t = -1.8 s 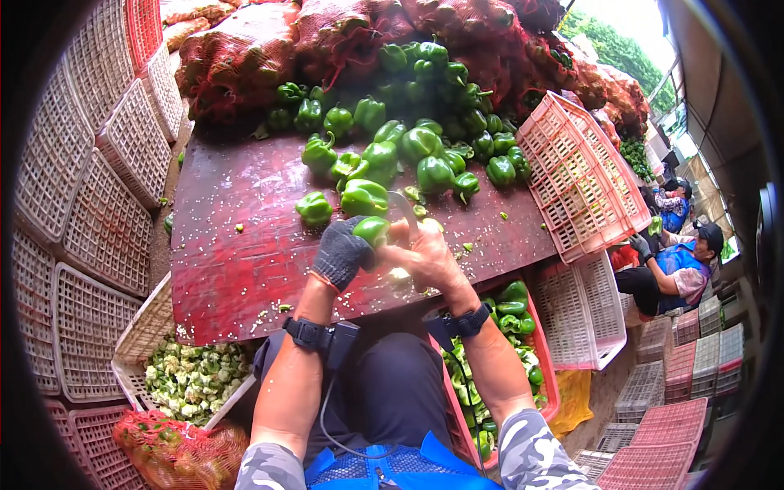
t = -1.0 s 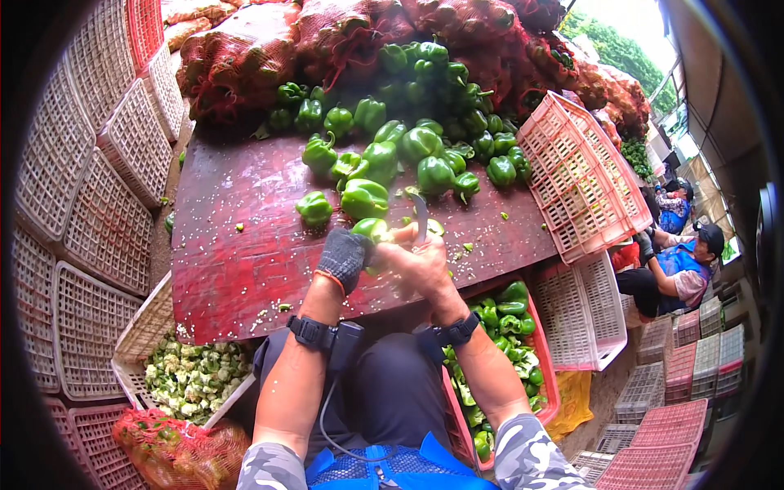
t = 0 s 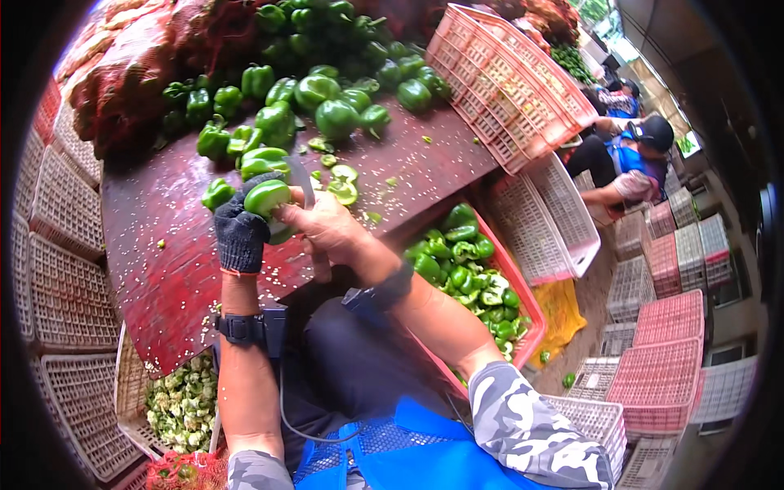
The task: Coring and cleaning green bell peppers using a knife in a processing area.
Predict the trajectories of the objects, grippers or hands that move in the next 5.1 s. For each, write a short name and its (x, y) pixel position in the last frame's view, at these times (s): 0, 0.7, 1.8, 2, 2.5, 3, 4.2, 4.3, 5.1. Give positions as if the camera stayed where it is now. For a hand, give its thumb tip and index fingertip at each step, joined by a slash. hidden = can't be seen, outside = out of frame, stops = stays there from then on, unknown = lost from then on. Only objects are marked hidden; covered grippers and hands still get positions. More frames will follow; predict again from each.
curved paring knife: (305, 187) hidden (399, 202) (344, 162) (418, 241) (409, 285) (320, 183) (312, 184) (335, 182)
small green bell pepper: (267, 198) (402, 254) hidden hidden hidden hidden hidden hidden hidden
cut green pepper piece: (343, 185) (343, 185) (343, 185) (342, 187) (422, 257) hidden hidden hidden hidden
large light green bell pepper: (265, 163) (265, 163) (265, 163) (265, 163) (265, 163) (265, 163) (272, 169) (272, 170) (299, 199)
left hand: (262, 217)/(270, 179) (277, 232)/(291, 204) (266, 229)/(279, 201) (266, 226)/(279, 197) (269, 232)/(280, 211) (274, 232)/(286, 211) (265, 170)/(262, 152) (263, 164)/(260, 152) (288, 210)/(283, 160)
right hand: (274, 209)/(269, 202) (416, 260)/(416, 238) (379, 224)/(392, 204) (337, 191)/(346, 164) (418, 261)/(423, 241) (410, 303)/(414, 285) (312, 227)/(321, 177) (306, 226)/(313, 185) (305, 225)/(305, 186)

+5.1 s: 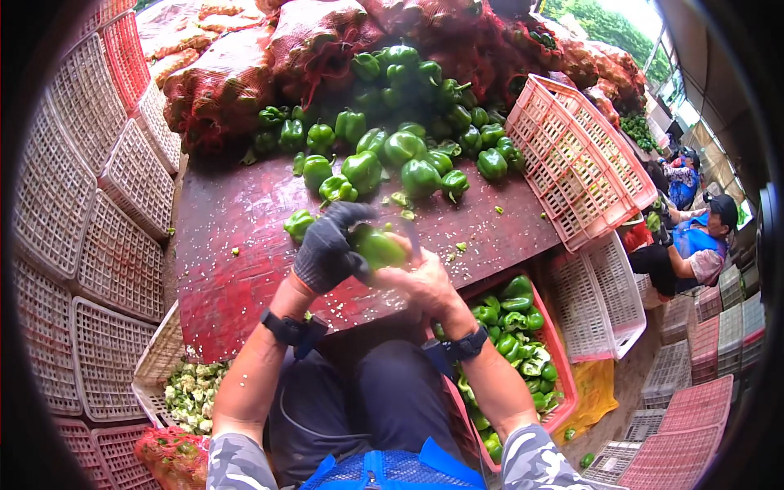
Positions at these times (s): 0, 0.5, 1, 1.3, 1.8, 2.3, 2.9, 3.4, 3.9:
curved paring knife: (413, 240) (426, 272) (436, 254) (422, 262) (412, 260) (406, 248) (440, 238) (405, 247) (369, 255)
large light green bell pepper: (379, 249) (386, 246) (387, 252) (384, 262) (384, 267) (380, 270) (405, 259) (377, 275) (372, 277)
left hand: (366, 255)/(370, 212) (396, 248)/(391, 225) (383, 251)/(383, 231) (395, 268)/(386, 234) (383, 273)/(376, 247) (365, 278)/(363, 265) (365, 244)/(353, 224) (373, 268)/(376, 257) (368, 264)/(363, 266)
right hand: (380, 273)/(384, 237) (388, 283)/(410, 239) (387, 290)/(402, 237) (382, 296)/(401, 239) (385, 293)/(386, 253) (387, 278)/(379, 274) (413, 253)/(410, 230) (384, 280)/(377, 240) (378, 270)/(368, 244)

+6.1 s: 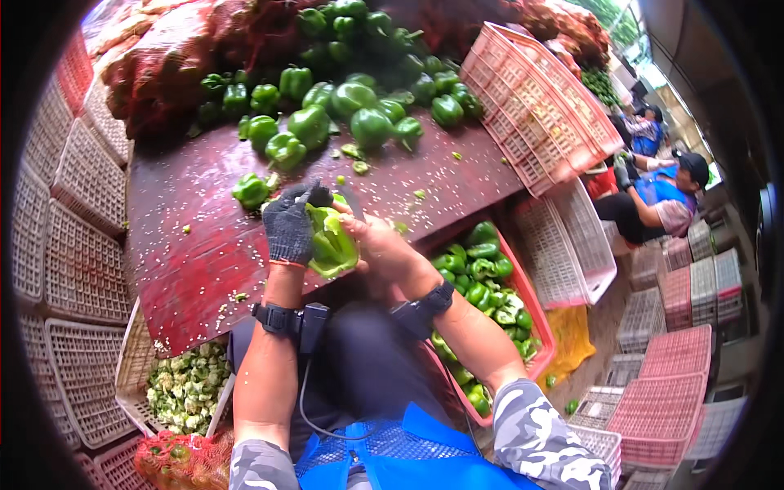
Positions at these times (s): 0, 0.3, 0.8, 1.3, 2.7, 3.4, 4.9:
curved paring knife: (355, 208) (499, 247) (463, 252) hidden (426, 268) (449, 256) (381, 223)
large light green bell pepper: (330, 239) (470, 260) (458, 256) (462, 258) stops
green bell pepper half: hidden (334, 219) (336, 218) (338, 208) (416, 280) stops
small lobed green bell pepper: (250, 191) (250, 191) (250, 191) (250, 191) (250, 191) (253, 188) (353, 210)
left hand: (308, 195)/(318, 186) (309, 215)/(319, 197) (307, 216)/(321, 203) (354, 224)/(328, 194) (338, 202)/(338, 188) (264, 187)/(260, 181) (361, 218)/(361, 190)
right hand: (347, 217)/(332, 209) (483, 253)/(472, 243) (451, 262)/(466, 247) (461, 264)/(478, 248) (421, 287)/(425, 277) (431, 266)/(435, 255) (376, 230)/(376, 250)

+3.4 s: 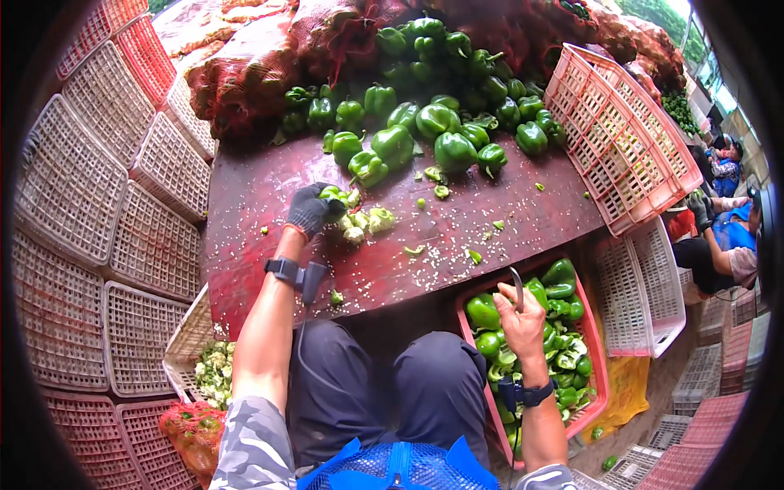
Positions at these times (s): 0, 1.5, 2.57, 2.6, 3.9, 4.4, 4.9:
curved paring knife: (517, 289) (450, 250) (453, 246) (454, 244) (496, 252) (476, 257) (457, 262)
small lobed green bell pepper: (331, 200) (424, 233) (427, 244) (429, 242) (444, 264) (417, 242) (441, 275)
left hand: (342, 201)/(339, 195) (431, 242)/(433, 214) (425, 239)/(427, 228) (424, 238)/(424, 225) (419, 229)/(438, 242) (421, 232)/(426, 233) (443, 284)/(442, 267)
right hand: (497, 298)/(503, 286) (443, 256)/(442, 276) (428, 255)/(435, 227) (427, 255)/(434, 226) (468, 263)/(459, 248) (510, 363)/(525, 340) (445, 285)/(450, 254)

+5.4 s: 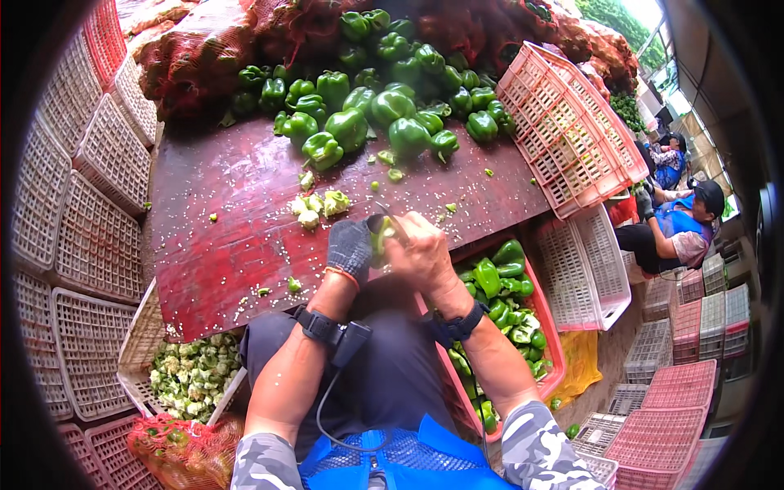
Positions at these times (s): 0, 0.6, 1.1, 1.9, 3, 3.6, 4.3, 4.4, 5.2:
curved paring knife: (392, 222) (400, 213) (406, 207) (533, 302) (532, 346) (504, 345) (433, 219) (414, 171) hidden
small lobed green bell pepper: (382, 238) (378, 228) (366, 223) (506, 309) hidden hidden hidden hidden hidden
bunch of pale pepper cores: (318, 206) (318, 206) (318, 206) (318, 206) (318, 206) (318, 206) (318, 206) (318, 206) (252, 235)
left hand: (379, 235)/(369, 237) (365, 231)/(360, 227) (348, 202)/(356, 202) (387, 267)/(404, 257) (398, 367)/(397, 362) (360, 340)/(355, 337) (286, 202)/(285, 184) (284, 199)/(281, 171) (230, 239)/(227, 215)
right hand: (390, 237)/(389, 220) (388, 229)/(386, 213) (400, 211)/(407, 194) (508, 310)/(515, 299) (509, 353)/(510, 347) (480, 347)/(471, 345) (410, 237)/(431, 201) (397, 212)/(424, 173) (339, 174)/(350, 144)

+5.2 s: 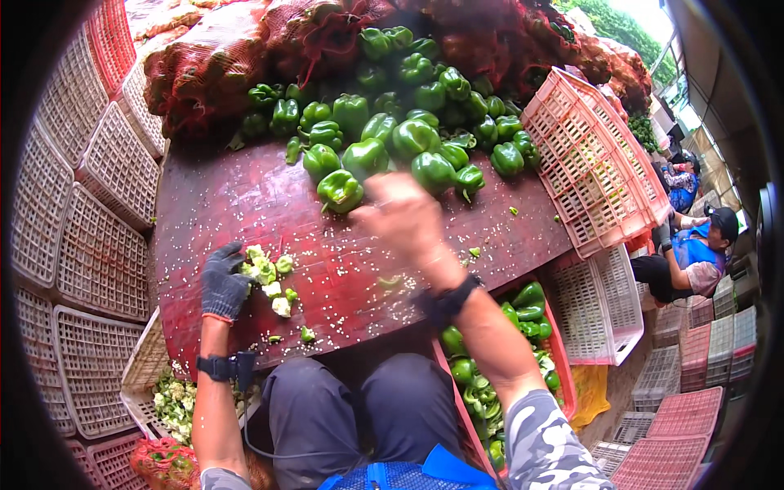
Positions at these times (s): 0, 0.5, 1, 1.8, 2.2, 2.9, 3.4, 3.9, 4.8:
curved paring knife: hidden hidden (487, 230) (496, 270) (466, 271) (439, 285) hidden hidden (479, 253)
large dark green bell pepper: (432, 171) (444, 174) (439, 256) (428, 271) (404, 267) (404, 275) (381, 264) (406, 278) (417, 270)
left hand: (244, 270)/(241, 244) (313, 246)/(317, 198) (422, 256)/(420, 221) (433, 278)/(426, 244) (418, 275)/(407, 237) (404, 265)/(407, 250) (386, 262)/(395, 263) (397, 269)/(397, 258) (388, 279)/(384, 274)
right hand: (365, 213)/(379, 181) (439, 189)/(450, 163) (474, 270)/(439, 245) (435, 313)/(449, 243) (424, 312)/(438, 256) (441, 298)/(424, 334) (430, 319)/(428, 324) (410, 305)/(429, 254) (426, 295)/(429, 260)

